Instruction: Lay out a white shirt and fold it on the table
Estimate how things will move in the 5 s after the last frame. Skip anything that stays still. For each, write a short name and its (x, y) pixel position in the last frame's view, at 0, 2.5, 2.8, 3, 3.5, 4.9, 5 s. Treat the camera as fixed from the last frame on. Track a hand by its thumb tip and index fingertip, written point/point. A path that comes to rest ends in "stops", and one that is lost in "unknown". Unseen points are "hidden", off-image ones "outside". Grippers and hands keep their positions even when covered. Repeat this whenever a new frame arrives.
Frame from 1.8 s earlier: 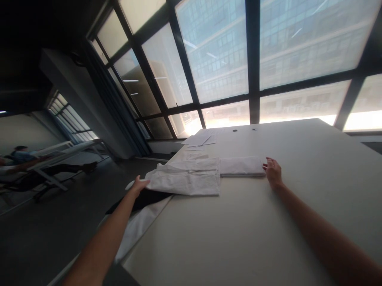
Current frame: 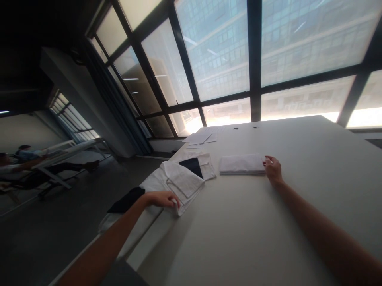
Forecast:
white shirt: (242, 164) (174, 170) (172, 173) stops
right hand: (265, 158)/(263, 157) (266, 159)/(265, 158) (265, 160)/(262, 158) (265, 159)/(262, 160) (278, 165)/(274, 167) (288, 165)/(284, 167) (288, 166)/(284, 168)

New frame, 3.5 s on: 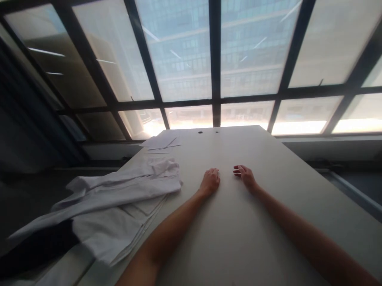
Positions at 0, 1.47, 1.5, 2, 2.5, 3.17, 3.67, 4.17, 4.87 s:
white shirt: (122, 188) (122, 188) (122, 188) (131, 194) (142, 187) (196, 189) (187, 190) (189, 190) (191, 190)
left hand: (218, 177)/(220, 171) (217, 190)/(224, 189) (216, 191)/(223, 189) (171, 193)/(172, 180) (189, 167)/(188, 169) (265, 211)/(263, 195) (264, 209)/(261, 198) (266, 215)/(268, 203) (264, 208)/(260, 213)
right hand: (238, 166)/(235, 169) (245, 166)/(242, 168) (244, 167)/(242, 168) (243, 168)/(240, 168) (243, 168)/(241, 168) (255, 162)/(253, 163) (229, 184)/(228, 179) (239, 171)/(240, 167) (237, 176)/(237, 169)

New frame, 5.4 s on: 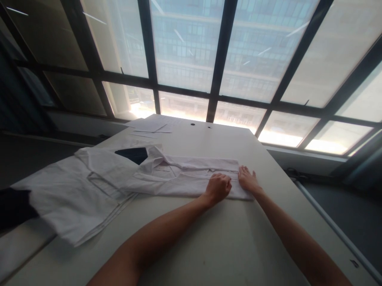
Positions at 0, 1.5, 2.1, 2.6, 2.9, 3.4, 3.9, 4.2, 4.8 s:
white shirt: (188, 177) (232, 183) (231, 183) (231, 182) (230, 182) (230, 183) (228, 181) (227, 181) (226, 175)
left hand: (229, 184)/(229, 184) (200, 168)/(199, 162) (200, 166)/(199, 169) (193, 163)/(191, 166) (190, 173)/(194, 172) (193, 165)/(193, 165) (197, 165)/(196, 162) stops
right hand: (239, 173)/(239, 167) (243, 176)/(246, 170) (243, 175)/(243, 169) (239, 175)/(237, 170) (237, 177)/(233, 172) (238, 177)/(235, 172) (236, 176)/(236, 174) (242, 173)/(247, 171) (243, 163)/(246, 160)

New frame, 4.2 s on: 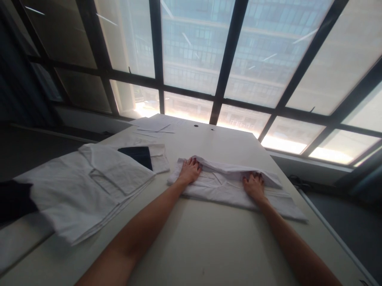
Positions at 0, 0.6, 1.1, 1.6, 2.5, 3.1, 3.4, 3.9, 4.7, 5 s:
white shirt: (230, 185) (229, 181) (233, 182) (233, 181) (235, 181) (240, 194) (240, 195) (236, 191) (234, 195) (236, 196)
left hand: (200, 168)/(199, 163) (199, 168)/(199, 162) (199, 169)/(200, 165) (201, 170)/(202, 165) (198, 194)/(206, 191) (227, 209)/(233, 202) (230, 225)/(237, 214) (230, 225)/(236, 215) (229, 231)/(239, 224) (229, 231)/(239, 224)
right hand: (245, 178)/(249, 176) (245, 167)/(249, 164) (261, 169)/(265, 165) (245, 170)/(245, 175) (278, 208)/(274, 202) (267, 209)/(266, 206) (267, 216)/(269, 213) (252, 137)/(250, 131) (238, 174)/(240, 169) (240, 173)/(245, 168)

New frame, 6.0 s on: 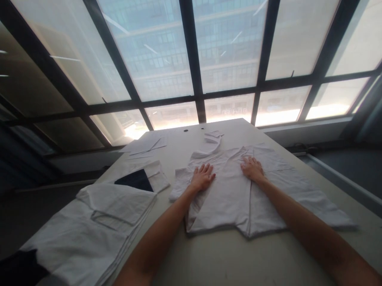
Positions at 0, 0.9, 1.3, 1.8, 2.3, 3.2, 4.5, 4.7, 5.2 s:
left hand: (214, 175)/(212, 167) (223, 182)/(221, 173) (231, 197)/(234, 185) (217, 186)/(221, 177) (250, 230)/(259, 213) (250, 232)/(259, 215) unknown
right hand: (242, 165)/(244, 159) (243, 165)/(244, 159) (243, 164)/(244, 159) (244, 164)/(245, 160) (244, 164)/(244, 160) (279, 162)/(279, 158) (251, 174)/(252, 166) (251, 174)/(252, 167) (242, 183)/(237, 171)

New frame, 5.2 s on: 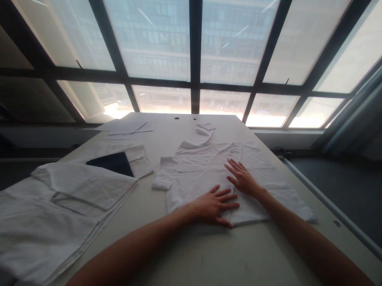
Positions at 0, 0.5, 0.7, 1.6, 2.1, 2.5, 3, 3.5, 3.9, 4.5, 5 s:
right hand: (228, 177)/(224, 165) (232, 173)/(231, 164) (236, 171)/(237, 163) (238, 180)/(240, 171) (276, 189)/(278, 182) (271, 189)/(274, 180) (237, 204)/(235, 189) (242, 200)/(240, 188) (246, 199)/(240, 188) (245, 200)/(241, 187) (246, 199)/(244, 186)

